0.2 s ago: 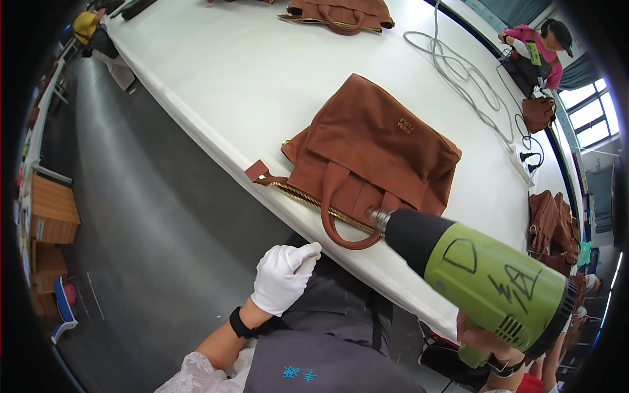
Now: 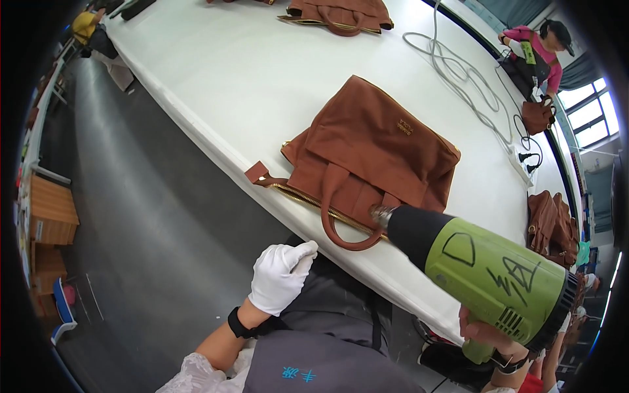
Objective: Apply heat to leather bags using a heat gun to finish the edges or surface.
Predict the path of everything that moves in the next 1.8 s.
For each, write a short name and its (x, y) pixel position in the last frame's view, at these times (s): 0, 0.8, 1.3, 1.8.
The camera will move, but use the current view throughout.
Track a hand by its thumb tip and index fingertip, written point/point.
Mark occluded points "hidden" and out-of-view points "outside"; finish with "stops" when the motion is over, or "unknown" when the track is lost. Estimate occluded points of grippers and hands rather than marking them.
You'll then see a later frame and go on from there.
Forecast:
green and black heat gun: (484, 275) (491, 265) (502, 268) (501, 281)
left hand: (310, 256)/(312, 248) (295, 247)/(296, 239) (348, 242)/(346, 218) (375, 243)/(359, 192)
right hand: (468, 318)/(470, 278) (477, 308)/(472, 280) (480, 323)/(484, 284) (486, 339)/(493, 298)

